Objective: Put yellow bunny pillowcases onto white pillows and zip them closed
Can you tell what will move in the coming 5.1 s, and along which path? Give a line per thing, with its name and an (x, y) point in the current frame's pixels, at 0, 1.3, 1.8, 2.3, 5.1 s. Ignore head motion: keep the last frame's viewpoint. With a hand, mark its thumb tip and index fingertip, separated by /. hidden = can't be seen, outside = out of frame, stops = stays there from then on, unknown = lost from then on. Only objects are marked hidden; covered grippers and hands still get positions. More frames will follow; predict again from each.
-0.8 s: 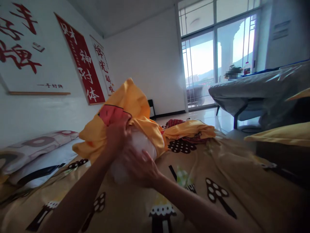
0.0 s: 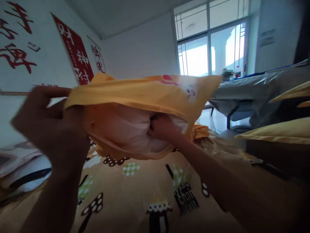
yellow bunny pillowcase: (143, 97) (132, 182) (170, 201) (170, 210) (170, 189)
white pillow: (136, 133) (130, 147) (148, 169) (143, 174) (158, 162)
left hand: (85, 96)/(84, 95) (83, 148)/(82, 143) (126, 185)/(129, 184) (127, 204)/(120, 211) (154, 163)/(156, 159)

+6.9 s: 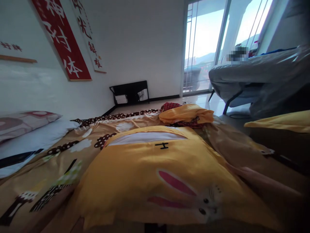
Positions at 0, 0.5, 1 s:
yellow bunny pillowcase: (157, 175) (157, 183) (156, 178)

